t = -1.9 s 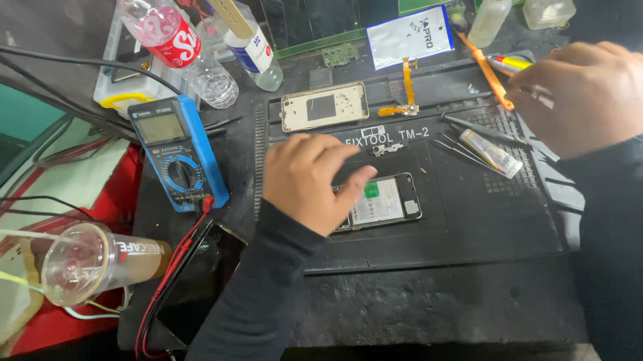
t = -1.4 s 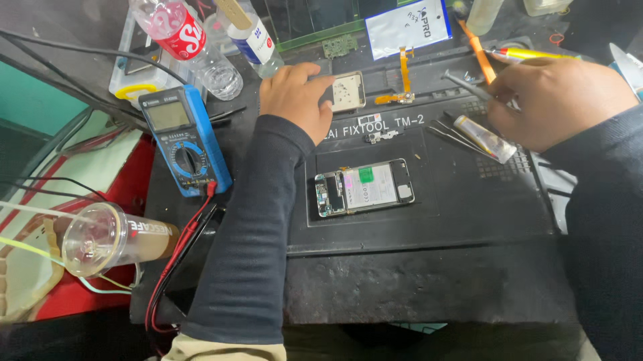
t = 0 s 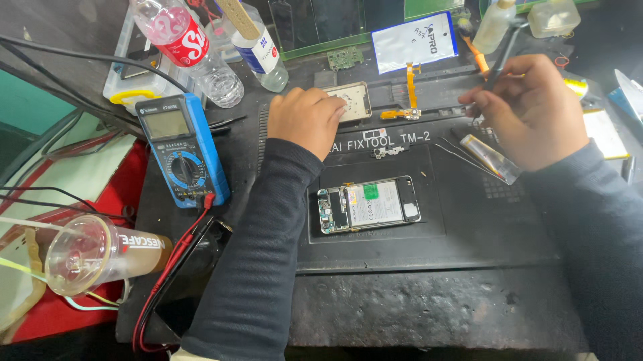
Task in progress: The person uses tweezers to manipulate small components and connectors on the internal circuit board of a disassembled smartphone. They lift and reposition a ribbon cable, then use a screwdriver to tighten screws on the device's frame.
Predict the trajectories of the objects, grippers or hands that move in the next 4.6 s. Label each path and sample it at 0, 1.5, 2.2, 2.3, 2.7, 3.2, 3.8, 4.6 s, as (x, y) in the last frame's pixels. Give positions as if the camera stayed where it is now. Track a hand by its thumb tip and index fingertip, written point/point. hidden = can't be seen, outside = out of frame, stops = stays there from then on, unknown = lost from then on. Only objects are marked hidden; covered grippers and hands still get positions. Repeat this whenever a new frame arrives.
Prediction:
gray precision screwdriver: (497, 68) (482, 127) (479, 128) (481, 122) (476, 113) (484, 134) (477, 144) (443, 164)
left hand: (338, 107)/(340, 109) (400, 160)/(407, 177) (400, 160)/(413, 171) (393, 155)/(417, 161) (377, 191)/(364, 178) (422, 281)/(420, 212) (405, 294)/(423, 217) (405, 299)/(422, 216)
right hand: (483, 96)/(505, 79) (444, 158)/(544, 94) (449, 135)/(539, 98) (448, 136)/(538, 90) (474, 110)/(517, 93) (460, 153)/(533, 105) (455, 177)/(516, 117) (430, 188)/(462, 129)

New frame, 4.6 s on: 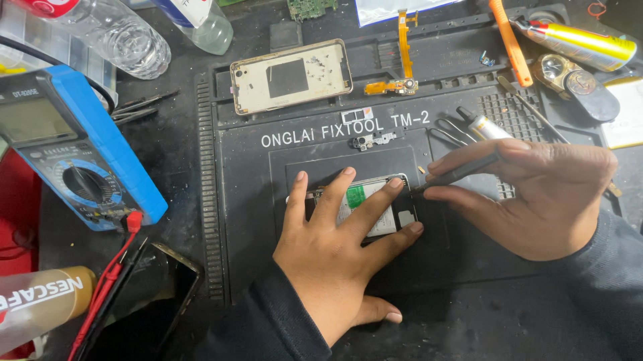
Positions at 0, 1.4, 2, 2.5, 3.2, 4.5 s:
gray precision screwdriver: (458, 172) hidden hidden hidden hidden (540, 68)
left hand: (398, 325)/(419, 228) (397, 319)/(416, 230) (398, 317)/(418, 233) (397, 316)/(417, 231) (404, 319)/(415, 230) (351, 88)/(326, 73)
right hand: (433, 197)/(500, 128) (470, 175)/(455, 179) (458, 188)/(467, 204) (420, 181)/(470, 184) (447, 178)/(447, 182) (512, 73)/(542, 57)

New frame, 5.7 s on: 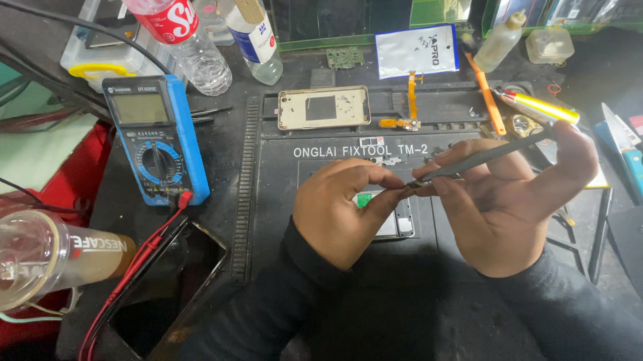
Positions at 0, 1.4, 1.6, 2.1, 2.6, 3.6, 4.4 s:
gray precision screwdriver: (482, 157) (484, 130) (480, 176) (446, 193) (442, 198) (421, 208) hidden
left hand: (404, 188)/(396, 188) (404, 227)/(390, 188) (409, 232)/(394, 193) (411, 234)/(396, 196) (412, 235)/(396, 196) (409, 234)/(389, 203) (412, 234)/(390, 200)
right hand: (440, 172)/(535, 131) (467, 148)/(536, 86) (450, 204)/(524, 148) (430, 214)/(477, 170) (426, 217)/(462, 176) (426, 212)/(451, 198) (419, 209)/(462, 208)

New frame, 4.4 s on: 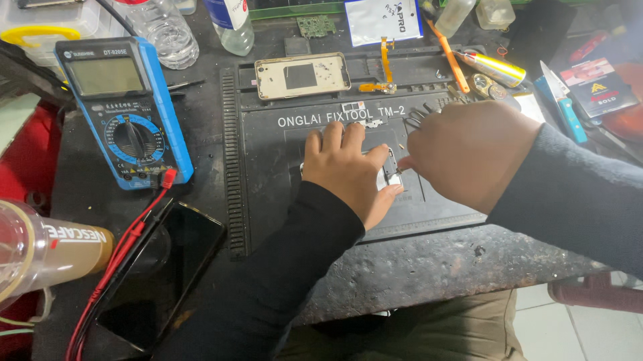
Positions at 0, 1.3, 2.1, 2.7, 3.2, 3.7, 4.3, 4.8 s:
gray precision screwdriver: hidden (471, 72) (499, 45) (466, 119) (460, 121) (444, 121) (450, 78) (460, 120)
left hand: (400, 190)/(377, 160) (345, 93)/(328, 56) (342, 67)/(342, 69) (408, 155)/(383, 154) (404, 152)/(380, 152) (398, 146)/(379, 142) (392, 184)/(379, 143) (399, 183)/(386, 147)
right hand: (406, 164)/(442, 159) (448, 72)/(469, 67) (511, 41)/(509, 37) (429, 138)/(517, 85) (425, 141)/(508, 94) (419, 140)/(492, 90) (445, 86)/(480, 41) (439, 147)/(502, 76)

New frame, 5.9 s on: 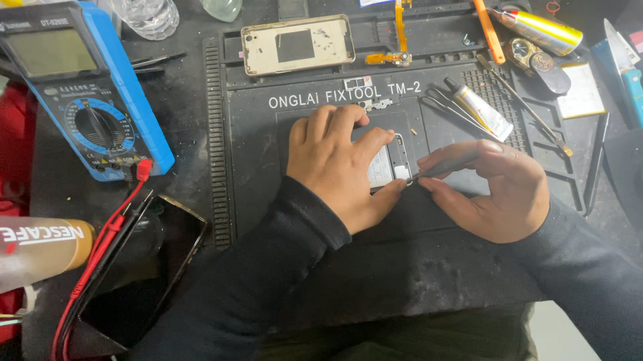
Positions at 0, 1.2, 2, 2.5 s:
right hand: (427, 185)/(481, 152) (421, 175)/(473, 170) (423, 177)/(456, 160) (420, 172)/(437, 161)

